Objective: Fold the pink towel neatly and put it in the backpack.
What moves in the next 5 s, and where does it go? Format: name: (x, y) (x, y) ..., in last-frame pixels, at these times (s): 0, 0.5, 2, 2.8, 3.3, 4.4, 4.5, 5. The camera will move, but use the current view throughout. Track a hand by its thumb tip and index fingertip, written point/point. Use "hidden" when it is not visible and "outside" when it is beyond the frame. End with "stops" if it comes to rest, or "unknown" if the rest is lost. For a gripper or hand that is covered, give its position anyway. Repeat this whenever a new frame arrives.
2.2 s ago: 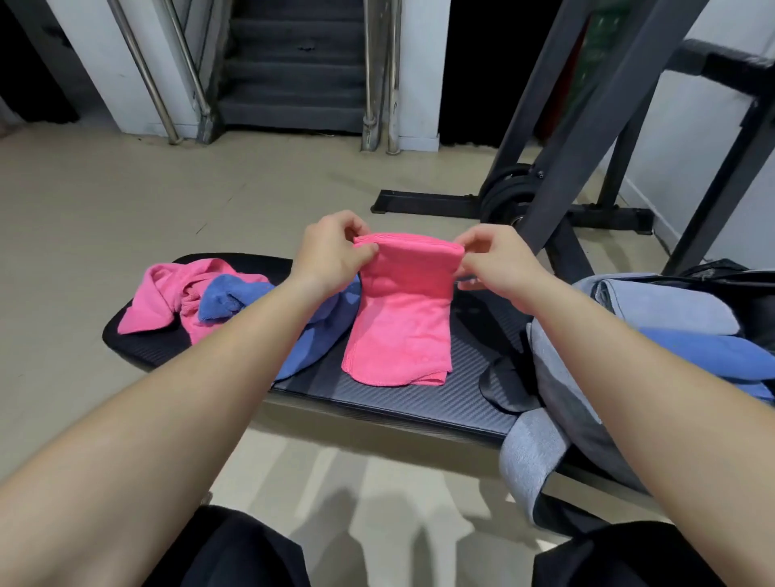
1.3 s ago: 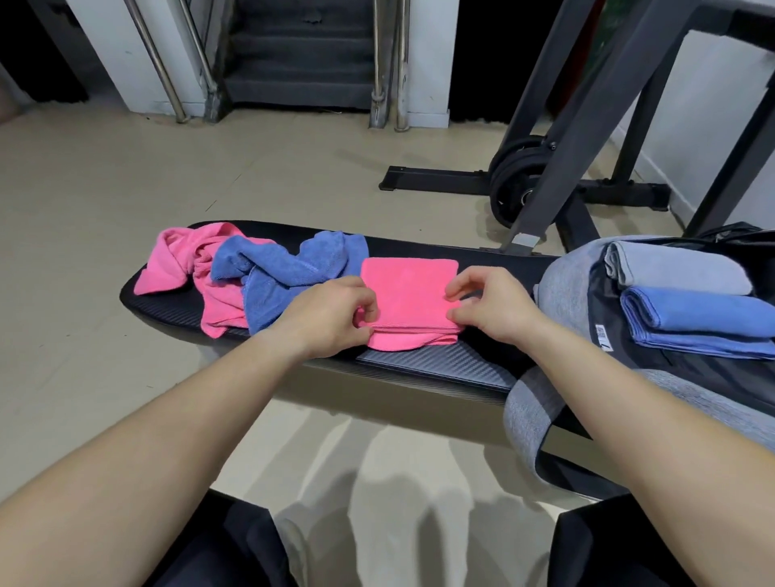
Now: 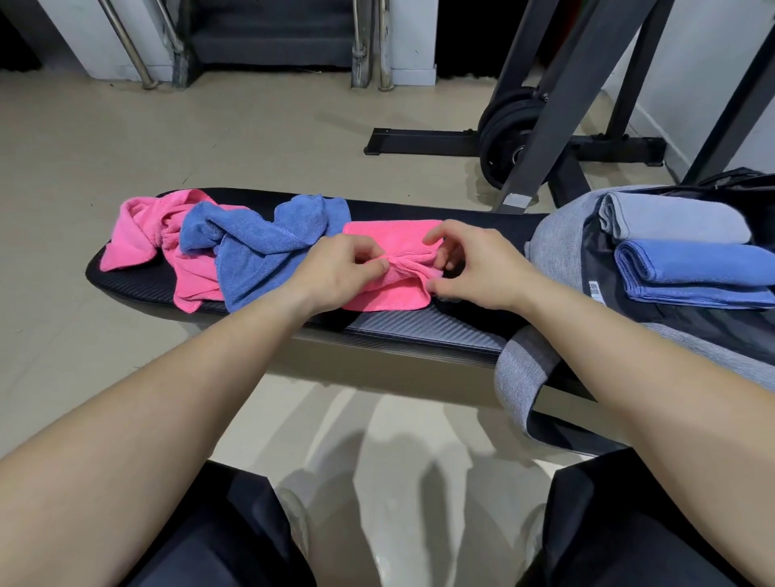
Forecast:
pink towel: (394, 265) (394, 262) (404, 267) (399, 268) (402, 267) (412, 253) (414, 251) (423, 247)
left hand: (386, 259)/(384, 271) (384, 261)/(382, 268) (408, 260)/(386, 269) (398, 256)/(369, 270) (404, 261)/(379, 272) (438, 292)/(409, 254) (452, 307)/(412, 262) (421, 238)/(411, 251)
right hand: (427, 287)/(424, 249) (449, 267)/(444, 250) (440, 268)/(439, 258) (444, 257)/(431, 258) (443, 271)/(446, 272) (454, 264)/(454, 259) (451, 264)/(452, 259) (464, 239)/(456, 229)

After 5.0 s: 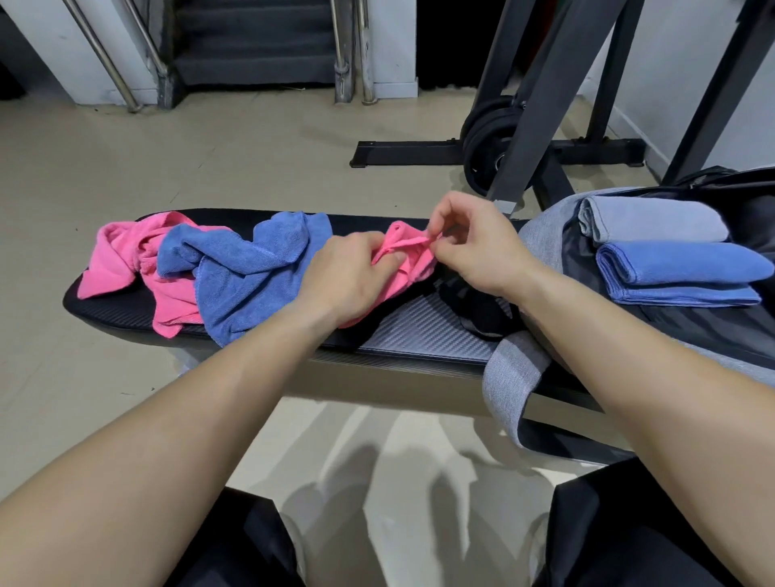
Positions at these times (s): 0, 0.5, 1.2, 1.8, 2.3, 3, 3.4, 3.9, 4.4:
pink towel: (402, 260) (388, 264) (388, 274) (401, 285) (407, 294) (380, 298) (375, 286) (401, 290) (388, 298)
left hand: (399, 252)/(391, 265) (385, 240)/(379, 255) (394, 242)/(380, 263) (420, 255)/(407, 258) (395, 301)/(400, 288) (357, 350)/(357, 312) (354, 326)/(357, 318) (368, 312)/(374, 300) (349, 331)/(352, 325)
right hand: (443, 250)/(434, 241) (420, 260)/(417, 262) (416, 284)/(405, 277) (429, 262)/(427, 212) (451, 292)/(432, 284) (408, 327)/(397, 307) (364, 357)/(369, 307) (398, 264)/(396, 264) (385, 279)/(391, 274)

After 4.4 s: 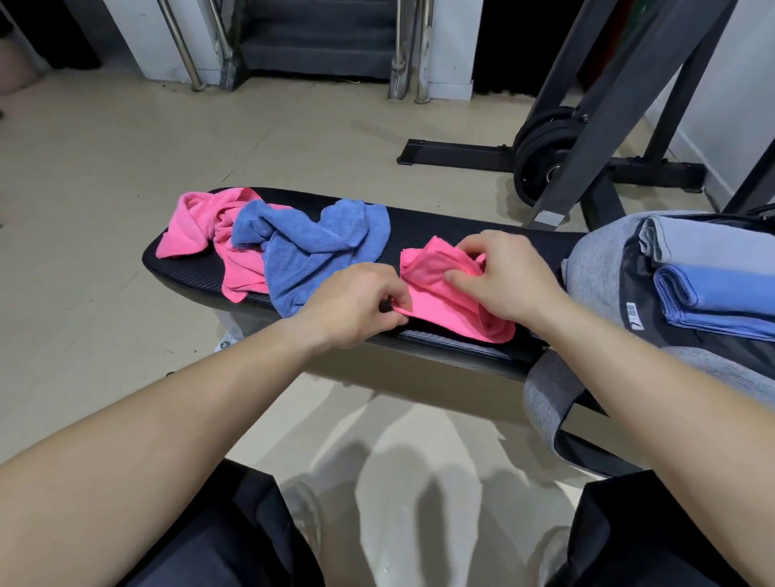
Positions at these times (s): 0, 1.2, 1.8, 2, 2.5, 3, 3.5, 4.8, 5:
pink towel: (446, 290) (486, 185) (471, 289) (463, 296) (462, 292) (465, 295) (468, 312) (465, 319) (461, 313)
left hand: (404, 317)/(408, 312) (427, 170)/(442, 154) (437, 299)/(424, 296) (439, 256)/(451, 235) (433, 276)/(417, 257) (427, 287)/(424, 271) (437, 333)/(424, 321) (455, 283)/(443, 265) (446, 300)/(429, 282)
right hand: (446, 272)/(451, 268) (525, 189)/(511, 178) (483, 308)/(491, 309) (490, 285)/(510, 232) (487, 292)/(494, 273) (511, 288)/(497, 277) (481, 286)/(509, 309) (470, 284)/(474, 264) (469, 300)/(481, 286)

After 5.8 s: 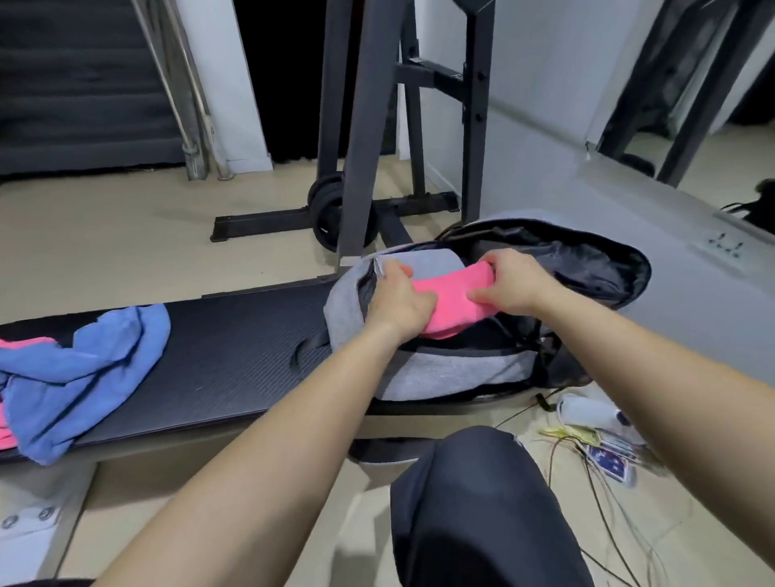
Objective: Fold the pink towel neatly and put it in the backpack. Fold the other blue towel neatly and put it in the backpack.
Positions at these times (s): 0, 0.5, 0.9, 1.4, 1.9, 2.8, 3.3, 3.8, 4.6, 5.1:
pink towel: (454, 299) (456, 328) (456, 328) (448, 329) (445, 332) (414, 332) stops
blue towel: (75, 375) (75, 375) (75, 375) (75, 375) (75, 375) (120, 367) (141, 368) (201, 373) (216, 285) (236, 306)
left hand: (428, 297)/(411, 275) (432, 331)/(410, 305) (439, 327)/(442, 294) (441, 329)/(438, 286) (435, 325)/(437, 294) outside (45, 368)/(37, 323) (120, 343)/(110, 353) (5, 247)/(2, 273) (96, 305)/(95, 313)
right hand: (467, 297)/(480, 278) (480, 320)/(485, 307) (467, 335)/(453, 281) (457, 334)/(444, 287) (455, 320)/(445, 290) (106, 377)/(110, 340) (87, 362)/(83, 358) (190, 329)/(212, 339) (196, 141)/(221, 165) (205, 231)/(228, 258)

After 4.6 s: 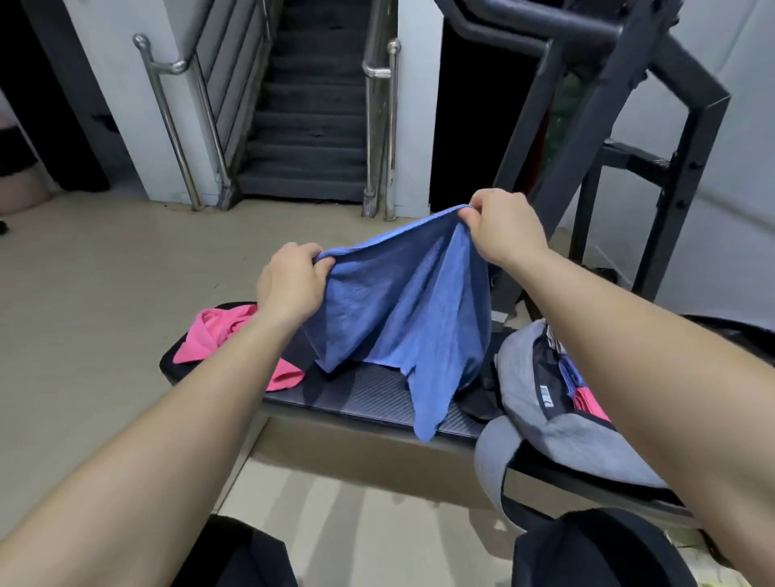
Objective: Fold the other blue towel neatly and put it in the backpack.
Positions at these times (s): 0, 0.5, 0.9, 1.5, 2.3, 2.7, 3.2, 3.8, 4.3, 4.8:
blue towel: (406, 309) (415, 330) (417, 366) (403, 360) (422, 360) (424, 361) (436, 358) (417, 367) stops
left hand: (326, 255)/(319, 272) (357, 306)/(352, 311) (412, 349)/(409, 345) (369, 340)/(361, 346) (406, 350)/(414, 342) (414, 351)/(413, 354) (410, 346)/(403, 345) (399, 362)/(418, 352) (424, 365)/(413, 359) (426, 362)/(409, 359)
right hand: (465, 206)/(474, 224) (445, 270)/(461, 294) (409, 342)/(405, 355) (444, 350)/(456, 357) (438, 343)/(458, 357) (437, 365)/(442, 364) (469, 341)/(476, 344) (428, 362)/(427, 363) (428, 360)/(423, 359) (432, 359)/(421, 359)

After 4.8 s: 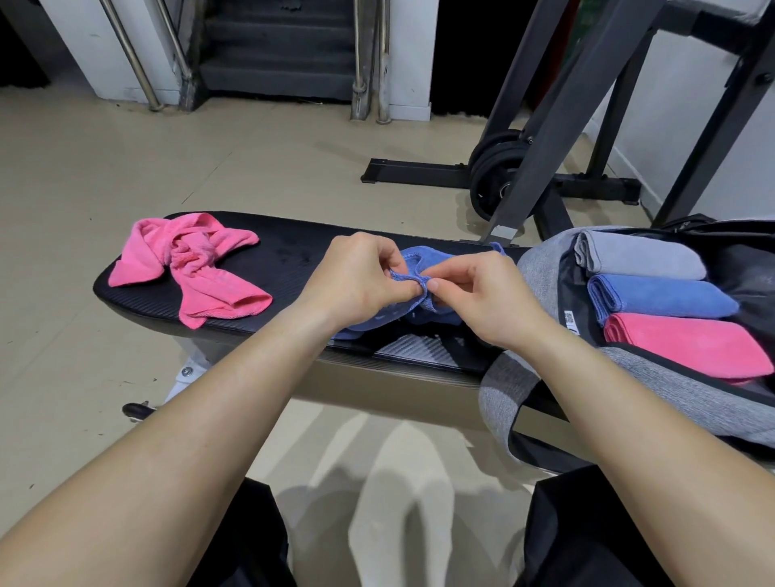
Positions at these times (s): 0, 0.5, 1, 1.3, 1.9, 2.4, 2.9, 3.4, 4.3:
blue towel: (414, 294) (403, 295) (417, 290) (447, 283) (477, 250) (411, 215) (397, 202) (390, 119) (381, 311)
left hand: (424, 286)/(401, 282) (419, 284)/(393, 285) (416, 274)/(403, 277) (419, 288)/(414, 292) (366, 330)/(371, 326) (215, 187)/(219, 166) (206, 88)/(193, 90) outside (261, 295)/(262, 298)
right hand: (432, 281)/(418, 282) (420, 295)/(407, 283) (441, 257)/(431, 263) (478, 170)/(464, 174) (564, 53)/(543, 69) (584, 82)/(563, 89) (604, 39)/(586, 49) outside (503, 266)/(498, 276)

